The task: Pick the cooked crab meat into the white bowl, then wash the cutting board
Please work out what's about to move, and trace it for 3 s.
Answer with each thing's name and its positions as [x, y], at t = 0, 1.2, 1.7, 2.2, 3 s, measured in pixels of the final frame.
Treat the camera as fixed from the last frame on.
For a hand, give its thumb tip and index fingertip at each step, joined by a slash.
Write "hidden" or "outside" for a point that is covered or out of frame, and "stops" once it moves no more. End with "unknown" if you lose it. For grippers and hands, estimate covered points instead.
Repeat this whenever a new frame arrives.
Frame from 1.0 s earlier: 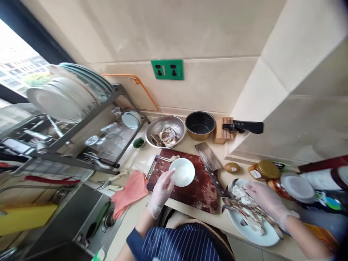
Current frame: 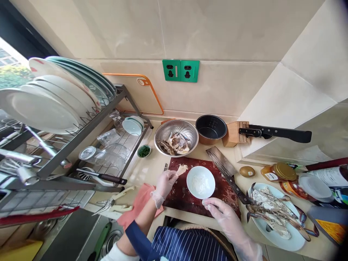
white bowl: [201, 182] [200, 182] [209, 183] [213, 182] [210, 178]
crab piece with leg: [182, 170] [221, 185] [207, 185] [208, 185] [208, 181]
left hand: [177, 175]/[179, 178] [189, 186]/[185, 177] [201, 191]/[195, 173] [203, 192]/[200, 173] [201, 188]/[196, 167]
right hand: [208, 203]/[203, 204] [223, 192]/[219, 192] [213, 190]/[212, 191] [214, 190]/[213, 191] [216, 183]/[215, 187]

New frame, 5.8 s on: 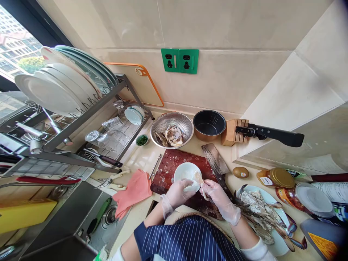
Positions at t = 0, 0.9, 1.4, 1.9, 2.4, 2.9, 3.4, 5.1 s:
white bowl: [188, 178] [189, 177] [189, 177] [189, 177] [189, 177] [189, 177] [189, 177] [196, 180]
crab piece with leg: [199, 179] [196, 185] [200, 182] [200, 182] [198, 188] [196, 185] stops
left hand: [191, 187]/[192, 183] [181, 188]/[194, 177] [188, 190]/[191, 177] [192, 192]/[190, 189] [195, 195]/[198, 181] [192, 196]/[196, 182] [181, 184]/[187, 172] [187, 181]/[187, 165]
right hand: [200, 183]/[202, 189] [194, 186]/[196, 191] [201, 186]/[203, 192] [200, 186]/[203, 193] [196, 188]/[197, 193] [196, 188]/[198, 194] [196, 187]/[193, 191] [200, 189]/[201, 194]

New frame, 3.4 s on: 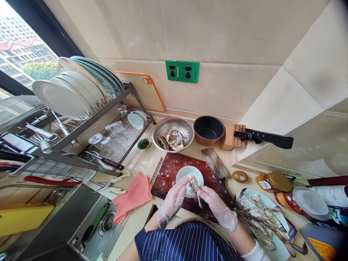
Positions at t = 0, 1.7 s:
white bowl: [190, 180] [197, 183]
right hand: [197, 190]/[194, 194] [200, 192]/[201, 197]

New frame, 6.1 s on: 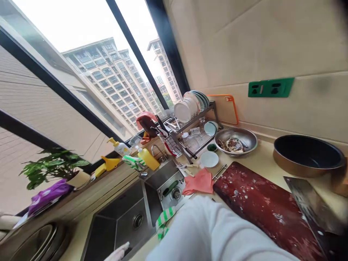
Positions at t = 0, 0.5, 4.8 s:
green-handled kitchen tool: [170, 188] [170, 188] [153, 155]
left hand: [124, 238]/[123, 223] [123, 219]/[126, 216] [158, 184]/[159, 185]

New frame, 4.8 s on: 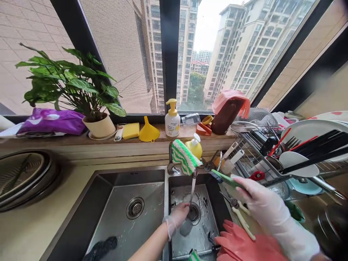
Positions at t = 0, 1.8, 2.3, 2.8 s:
steel cleaver with dark handle: hidden hidden [195, 216] [195, 202]
green-handled kitchen tool: [224, 178] [195, 132] stops
left hand: [192, 208]/[192, 208] [196, 192]/[197, 193] [203, 216]/[199, 221] unknown

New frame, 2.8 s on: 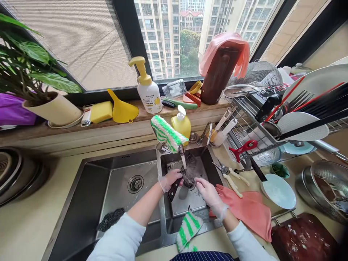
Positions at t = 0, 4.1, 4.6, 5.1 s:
dark red cutting board: [307, 241] outside outside [165, 209]
steel cleaver with dark handle: [188, 174] hidden [43, 234] [43, 234]

